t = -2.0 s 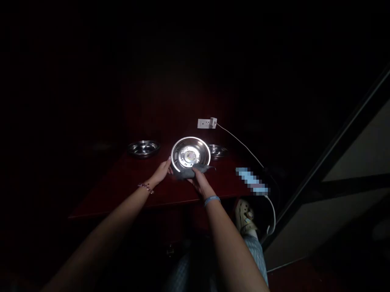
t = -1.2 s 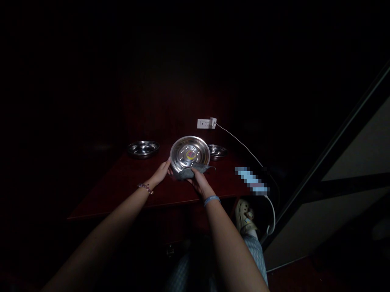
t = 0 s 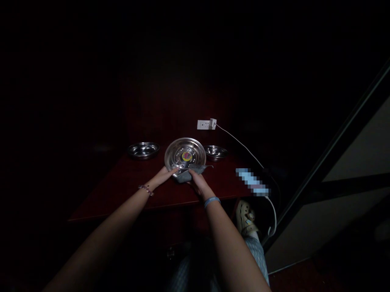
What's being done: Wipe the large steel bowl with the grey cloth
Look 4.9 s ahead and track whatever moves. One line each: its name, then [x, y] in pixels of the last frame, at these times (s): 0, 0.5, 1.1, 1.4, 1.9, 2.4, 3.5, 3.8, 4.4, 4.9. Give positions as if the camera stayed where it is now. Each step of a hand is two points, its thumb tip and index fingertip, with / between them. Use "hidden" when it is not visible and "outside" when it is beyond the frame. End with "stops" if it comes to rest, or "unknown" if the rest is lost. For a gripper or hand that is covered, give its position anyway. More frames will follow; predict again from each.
grey cloth: [187, 175] [189, 176] [192, 174] [187, 176] [197, 172] [186, 175] [192, 173] [189, 175] [193, 173] [190, 174]
left hand: [179, 167]/[179, 162] [175, 167]/[177, 163] [181, 170]/[181, 161] [178, 170]/[179, 166] [176, 167]/[176, 159] [180, 168]/[180, 160] [181, 170]/[177, 157] [180, 170]/[180, 160] [171, 160]/[173, 156] [180, 170]/[180, 162]

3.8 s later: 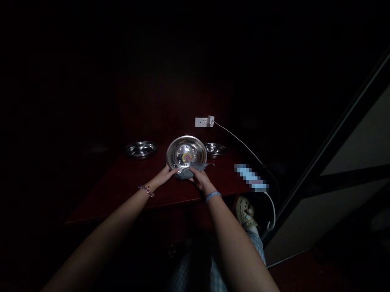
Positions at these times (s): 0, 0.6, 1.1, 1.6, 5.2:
large steel bowl: [186, 155] [183, 159] [186, 155] [184, 157] [177, 159]
left hand: [179, 168]/[179, 159] [170, 158]/[171, 154] [179, 168]/[179, 161] [172, 163]/[173, 159] unknown

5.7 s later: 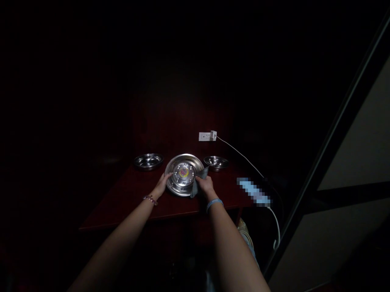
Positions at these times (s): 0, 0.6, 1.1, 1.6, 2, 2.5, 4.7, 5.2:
large steel bowl: [185, 174] [188, 170] [188, 172] [193, 168] [192, 169] stops
left hand: [172, 172]/[173, 171] [181, 179]/[178, 168] [177, 177]/[177, 169] [182, 179]/[180, 168] [182, 177]/[181, 170] [173, 169]/[176, 168] stops

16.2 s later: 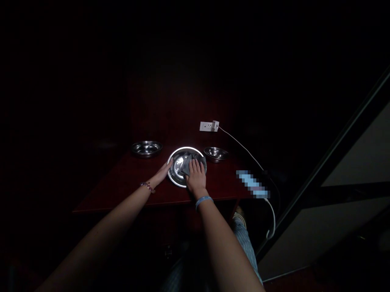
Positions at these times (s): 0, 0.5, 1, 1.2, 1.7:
large steel bowl: [186, 166] [186, 165] [186, 166] [187, 167] [191, 177]

